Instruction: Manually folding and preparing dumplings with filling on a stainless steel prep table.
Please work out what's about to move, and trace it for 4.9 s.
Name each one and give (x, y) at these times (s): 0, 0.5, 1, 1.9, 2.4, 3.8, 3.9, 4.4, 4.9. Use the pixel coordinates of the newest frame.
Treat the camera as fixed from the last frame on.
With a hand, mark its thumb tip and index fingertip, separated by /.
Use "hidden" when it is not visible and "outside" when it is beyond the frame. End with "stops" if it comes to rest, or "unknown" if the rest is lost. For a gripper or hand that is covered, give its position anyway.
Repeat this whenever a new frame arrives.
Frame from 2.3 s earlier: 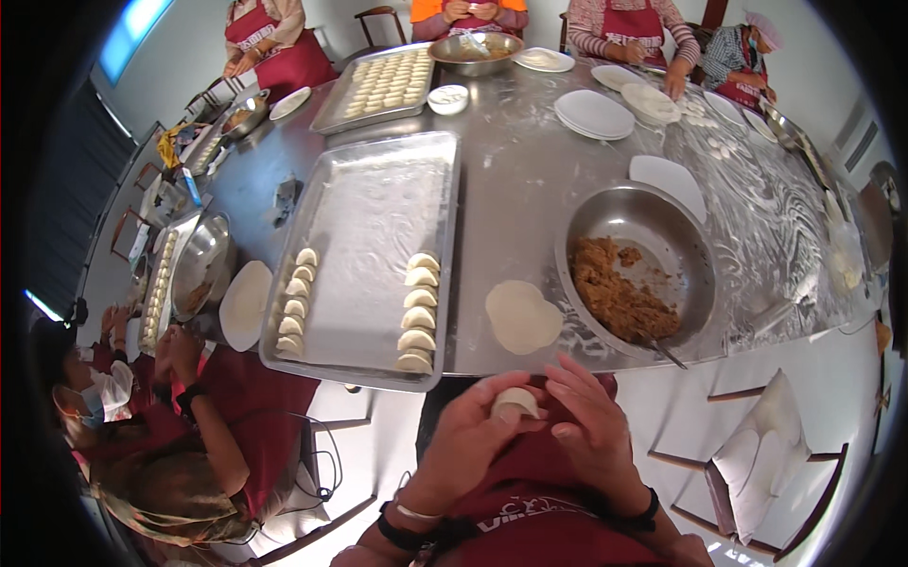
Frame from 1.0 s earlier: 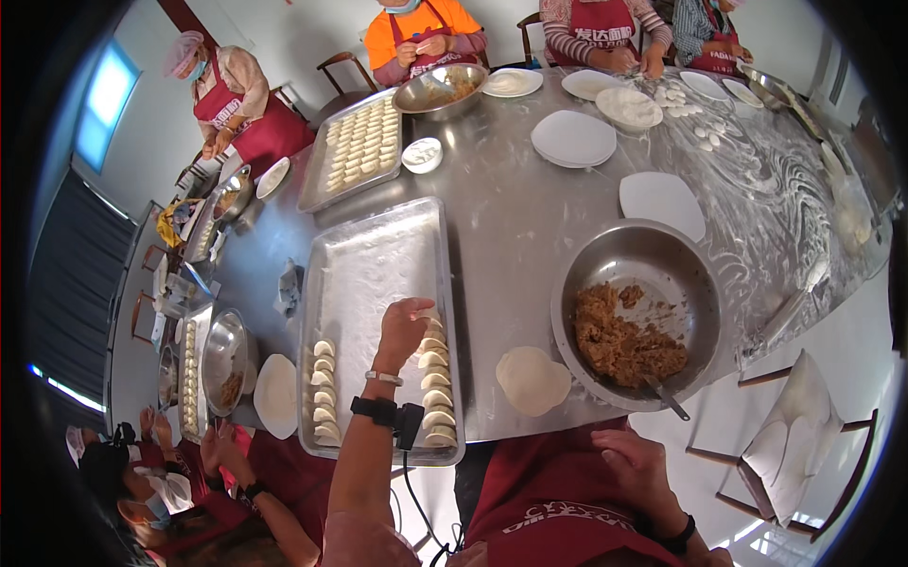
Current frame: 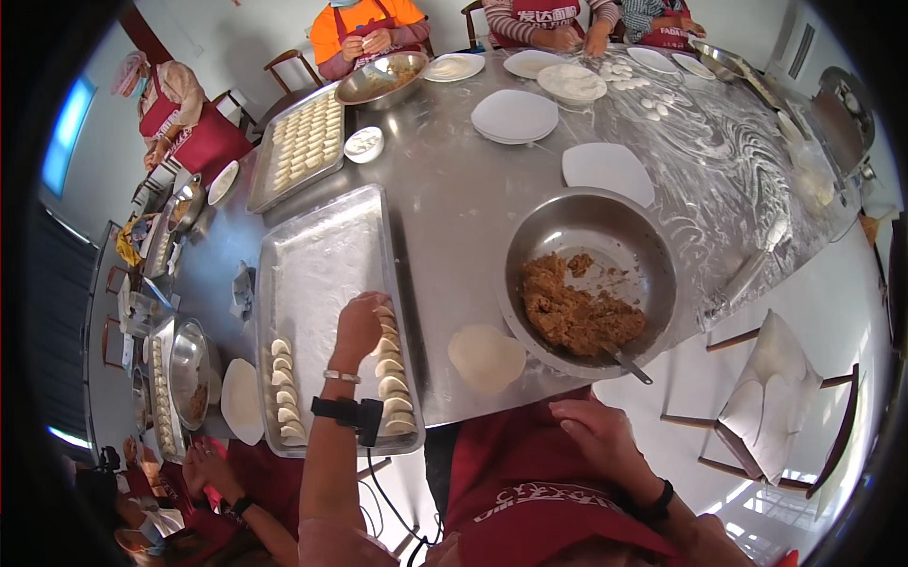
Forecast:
dumpling wrapper dough: (487, 357) (487, 357) (492, 355) (514, 388) (522, 393) (506, 355) (504, 357) (525, 372) (524, 374)
flat metal filling spatula: (630, 366) (630, 366) (630, 366) (643, 314) (631, 299) (540, 372) (553, 369) (582, 357) (595, 358)
left hand: (374, 313)/(387, 297) (491, 390)/(496, 363) (485, 362)/(486, 350) (498, 393)/(504, 367) (503, 394)/(516, 369) (455, 347)/(499, 329) (453, 349)/(496, 331) (479, 363)/(518, 340) (479, 364)/(516, 343)
right hand: (564, 425)/(559, 411) (518, 420)/(511, 407) (634, 404)/(630, 394) (647, 317)/(650, 312) (643, 289)/(641, 288) (577, 400)/(572, 395) (592, 394)/(584, 389) (620, 339)/(605, 338) (633, 338)/(620, 335)

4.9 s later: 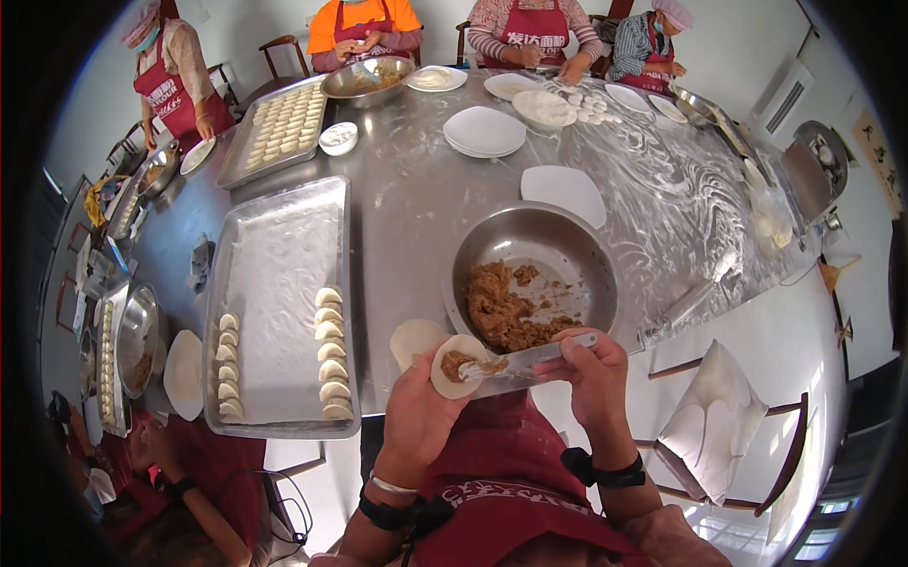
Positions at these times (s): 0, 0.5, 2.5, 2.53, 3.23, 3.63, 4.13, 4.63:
dumpling wrapper dough: (460, 366) (473, 380) (468, 399) (468, 401) (444, 400) (452, 400) (455, 412) (457, 420)
flat metal filling spatula: (531, 356) (526, 358) (563, 373) stops
left hand: (417, 351)/(454, 336) (434, 362)/(472, 352) (423, 381)/(464, 365) (425, 386)/(465, 368) (445, 412)/(435, 375) (449, 417)/(434, 380) (456, 426)/(446, 390) (457, 430)/(448, 395)
right hand: (569, 340)/(556, 337) (565, 340)/(552, 336) (491, 428)/(483, 413) (487, 428)/(482, 415) (471, 406)/(477, 376) (469, 408)/(473, 381) (480, 415)/(480, 393) (473, 423)/(475, 406)

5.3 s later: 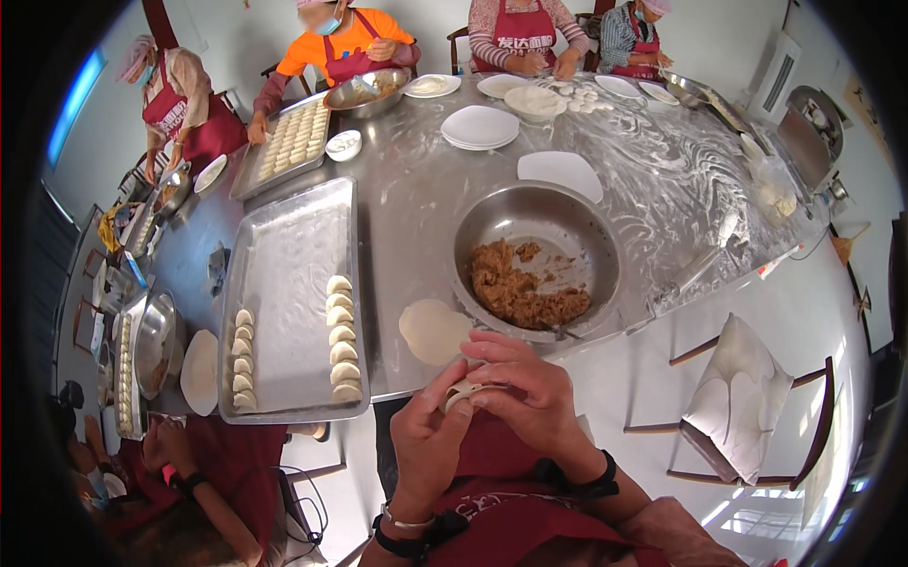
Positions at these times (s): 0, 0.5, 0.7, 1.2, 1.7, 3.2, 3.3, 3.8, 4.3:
dumpling wrapper dough: (467, 393) (467, 394) (465, 406) (456, 385) (466, 390) (464, 401) (458, 399) (478, 429) (458, 414)
left hand: (465, 402)/(459, 364) (464, 405)/(461, 360) (471, 410)/(459, 355) (465, 396)/(457, 361) (471, 401)/(462, 362) (472, 410)/(456, 364) (469, 409)/(461, 367) (478, 418)/(473, 377) (474, 417)/(462, 373)
right hand: (474, 398)/(472, 375) (473, 400)/(471, 379) (477, 398)/(472, 380) (473, 391)/(475, 374) (470, 401)/(471, 372) (464, 405)/(461, 387) (460, 408)/(458, 385) (460, 424)/(458, 407) (457, 418)/(448, 389)

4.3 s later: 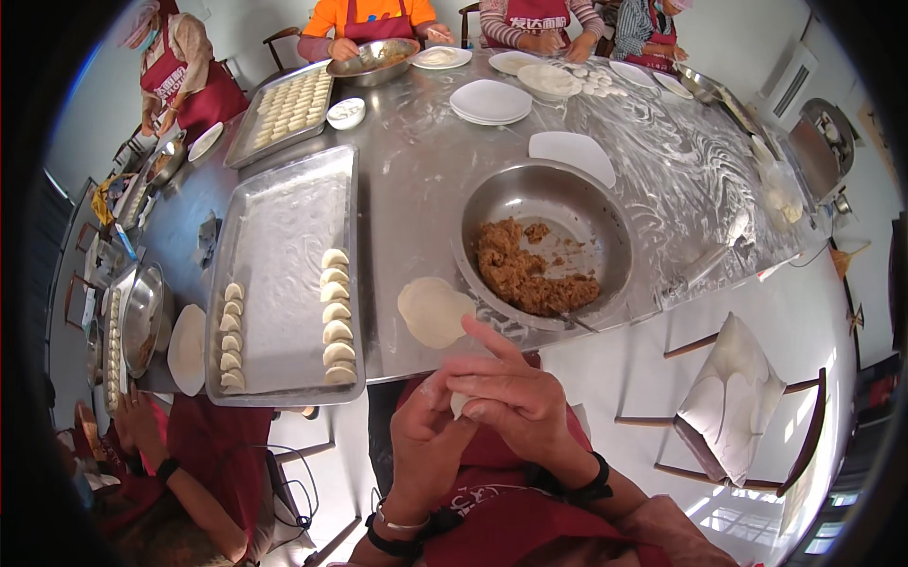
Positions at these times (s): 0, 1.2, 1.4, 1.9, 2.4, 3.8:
dumpling wrapper dough: (463, 405) (463, 386) (463, 391) (461, 407) (462, 425) (464, 406)
left hand: (479, 409)/(467, 361) (445, 390)/(460, 343) (447, 392)/(464, 345) (416, 388)/(474, 363) (423, 391)/(473, 370) (420, 386)/(475, 379)
right hand: (463, 410)/(454, 379) (467, 391)/(468, 355) (471, 387)/(472, 364) (468, 406)/(463, 378) (468, 433)/(456, 404) (457, 402)/(452, 390)

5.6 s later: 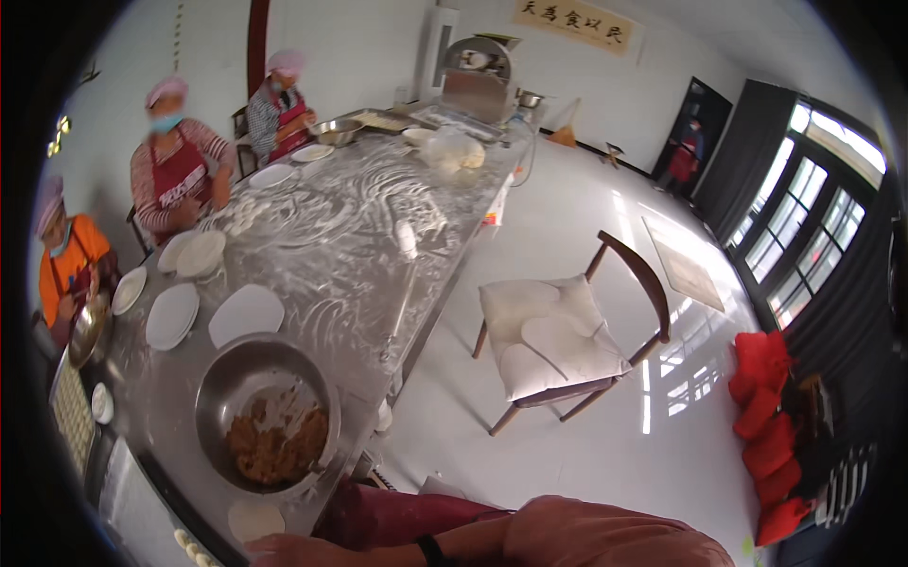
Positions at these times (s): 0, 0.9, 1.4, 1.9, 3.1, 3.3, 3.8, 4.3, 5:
round dough wrapper: (257, 520) (257, 520) (257, 520) (257, 520) (257, 520) (257, 520) (257, 520) (257, 530) outside
left hand: outside outside outside outside outside outside outside outside (296, 563)/(300, 546)
right hand: outside (328, 562)/(311, 558) (328, 560)/(312, 558) unknown

